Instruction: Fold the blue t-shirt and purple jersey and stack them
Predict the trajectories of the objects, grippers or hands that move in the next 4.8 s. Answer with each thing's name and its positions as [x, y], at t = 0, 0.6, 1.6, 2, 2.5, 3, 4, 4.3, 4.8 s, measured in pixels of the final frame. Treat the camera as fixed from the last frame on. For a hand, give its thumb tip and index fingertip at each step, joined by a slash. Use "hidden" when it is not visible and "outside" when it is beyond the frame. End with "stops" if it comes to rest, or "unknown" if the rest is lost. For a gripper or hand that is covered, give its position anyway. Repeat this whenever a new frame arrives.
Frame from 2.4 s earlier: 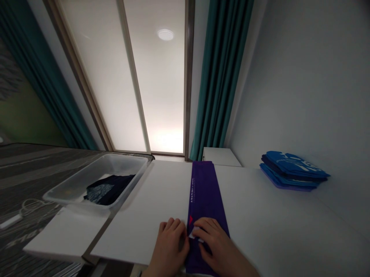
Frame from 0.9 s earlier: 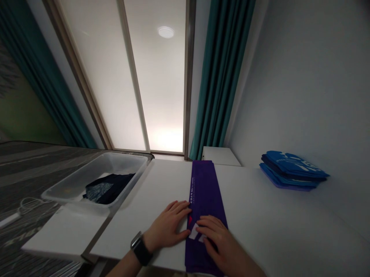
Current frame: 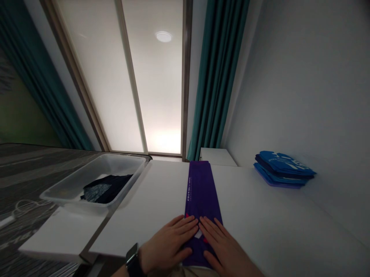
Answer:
left hand: [190, 253]/[203, 228] [182, 258]/[201, 246] [186, 214]/[186, 206] [184, 226]/[187, 218] [184, 232]/[187, 229] [185, 227]/[187, 214] [184, 229]/[190, 224] stops
right hand: [208, 254]/[198, 226] [212, 266]/[198, 249] [209, 215]/[207, 216] [209, 216]/[210, 220] [210, 221]/[211, 225] [207, 200]/[207, 204] [205, 195]/[208, 201] [206, 198]/[208, 202] [206, 199]/[208, 203]

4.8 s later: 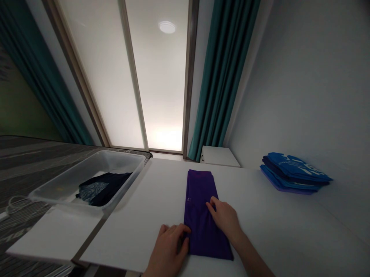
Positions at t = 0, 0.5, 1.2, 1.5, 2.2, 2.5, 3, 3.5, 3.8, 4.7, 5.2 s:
left hand: [185, 239]/[192, 234] [185, 238]/[192, 234] [184, 235]/[190, 233] [183, 232]/[187, 230] [208, 234]/[206, 213] [204, 234]/[202, 213] [202, 236]/[203, 212] [201, 239]/[202, 213] [189, 210]/[195, 202] [192, 195]/[195, 198] [199, 232]/[211, 212]
right hand: [209, 203]/[211, 208] [209, 201]/[211, 206] [209, 200]/[212, 203] [209, 200]/[211, 202] [209, 199]/[211, 203] [210, 200]/[211, 202] [212, 217]/[204, 205] [206, 230]/[208, 211] [230, 215]/[223, 210] [220, 211]/[221, 218] [212, 222]/[205, 211]

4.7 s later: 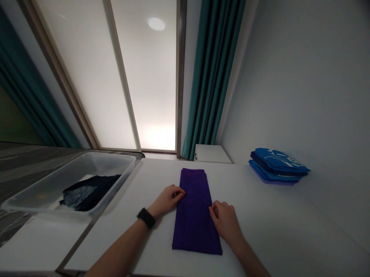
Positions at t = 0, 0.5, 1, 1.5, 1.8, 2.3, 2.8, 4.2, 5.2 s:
purple jersey: [196, 208] [196, 208] [195, 213] [195, 217] [194, 226] [190, 217] [191, 208] [189, 205] [188, 210]
left hand: [183, 193]/[186, 196] [190, 229]/[201, 208] [188, 237]/[196, 210] outside/[197, 231] [178, 274]/[198, 246] [176, 246]/[183, 238] [172, 236]/[178, 228] [169, 226]/[177, 220] [176, 186]/[175, 192]
right hand: [211, 207]/[212, 213] [203, 217]/[196, 208] [200, 232]/[193, 212] [192, 274]/[187, 237] [199, 267]/[188, 257] [202, 230]/[200, 233] [188, 193]/[188, 194] [187, 186]/[189, 187] [196, 186]/[198, 191]

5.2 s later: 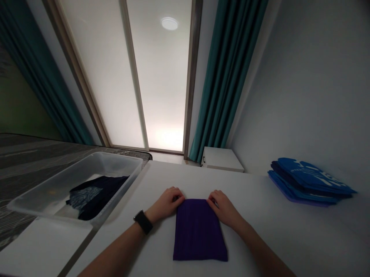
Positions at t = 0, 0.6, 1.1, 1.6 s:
purple jersey: [199, 228] [200, 230] [200, 233] [208, 214]
left hand: [186, 197]/[184, 203] [185, 202]/[183, 205] [180, 205]/[178, 210] [178, 202]/[177, 208]
right hand: [207, 198]/[209, 204] [207, 199]/[209, 204] [197, 263]/[192, 243] [228, 204]/[219, 199]

